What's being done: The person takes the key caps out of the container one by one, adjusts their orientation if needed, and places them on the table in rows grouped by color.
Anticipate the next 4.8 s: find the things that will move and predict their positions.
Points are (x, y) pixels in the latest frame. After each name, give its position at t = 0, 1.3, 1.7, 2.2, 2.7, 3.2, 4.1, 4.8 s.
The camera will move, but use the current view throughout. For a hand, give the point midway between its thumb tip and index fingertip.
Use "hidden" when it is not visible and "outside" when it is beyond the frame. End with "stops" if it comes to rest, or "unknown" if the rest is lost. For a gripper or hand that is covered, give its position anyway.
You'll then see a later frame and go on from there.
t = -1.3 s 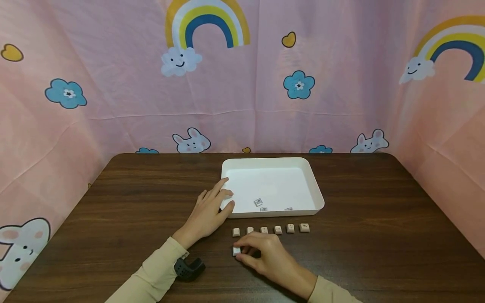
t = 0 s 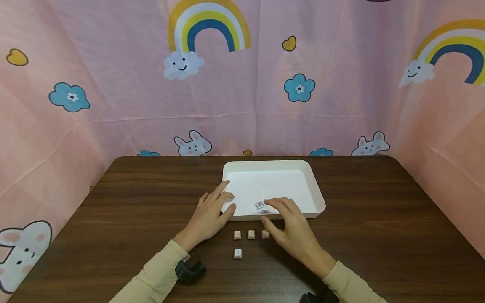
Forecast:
right hand: (254, 212) (248, 218) (246, 220) (251, 221) (254, 215) (257, 213) (256, 213) (255, 217)

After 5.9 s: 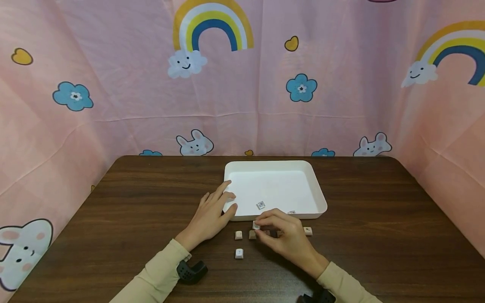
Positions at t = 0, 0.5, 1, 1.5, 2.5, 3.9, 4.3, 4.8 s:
white key cap: (256, 226) (253, 234) (253, 241) (251, 249) stops
right hand: (248, 228) (244, 234) (243, 243) (242, 251) (244, 243) (253, 221) (252, 220) (257, 217)

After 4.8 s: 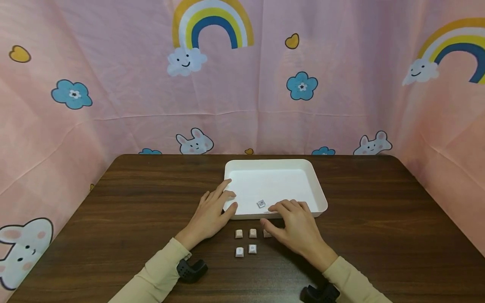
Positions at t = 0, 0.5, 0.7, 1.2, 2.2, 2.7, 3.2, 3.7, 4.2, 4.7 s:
white key cap: hidden hidden hidden hidden (286, 202) (283, 201) (282, 201) (281, 203) (280, 204) (278, 209)
right hand: (257, 216) (265, 215) (266, 215) (266, 216) (276, 202) (273, 203) (273, 203) (273, 204) (272, 206) (269, 211)

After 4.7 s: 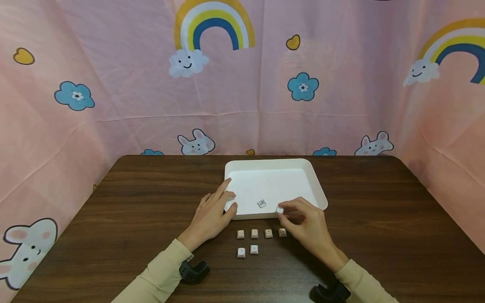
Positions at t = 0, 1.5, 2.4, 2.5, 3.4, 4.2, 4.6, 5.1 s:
white key cap: (280, 210) (274, 225) (268, 238) (269, 239) (269, 247) stops
right hand: (271, 211) (267, 229) (260, 239) (261, 241) (261, 248) (261, 241) (261, 233) (260, 221)

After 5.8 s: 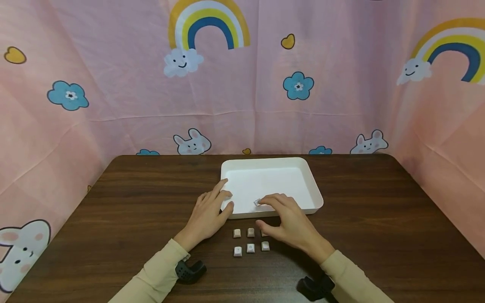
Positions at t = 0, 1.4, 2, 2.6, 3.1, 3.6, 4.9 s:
white key cap: (258, 203) hidden hidden (262, 209) (267, 206) (272, 206) (278, 215)
right hand: (249, 213) (243, 216) (247, 219) (253, 210) (257, 207) (262, 207) (269, 218)

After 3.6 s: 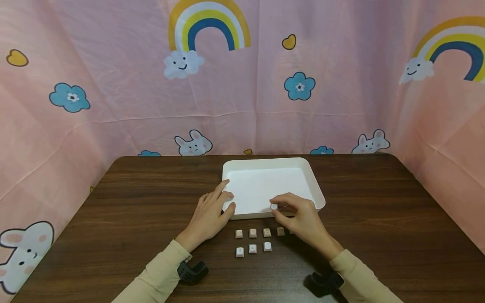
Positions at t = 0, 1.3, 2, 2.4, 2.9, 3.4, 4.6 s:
white key cap: (274, 206) (281, 215) (284, 224) (282, 230) (283, 238) (281, 245) (282, 247)
right hand: (264, 208) (271, 218) (275, 227) (274, 233) (275, 239) (273, 246) (276, 242)

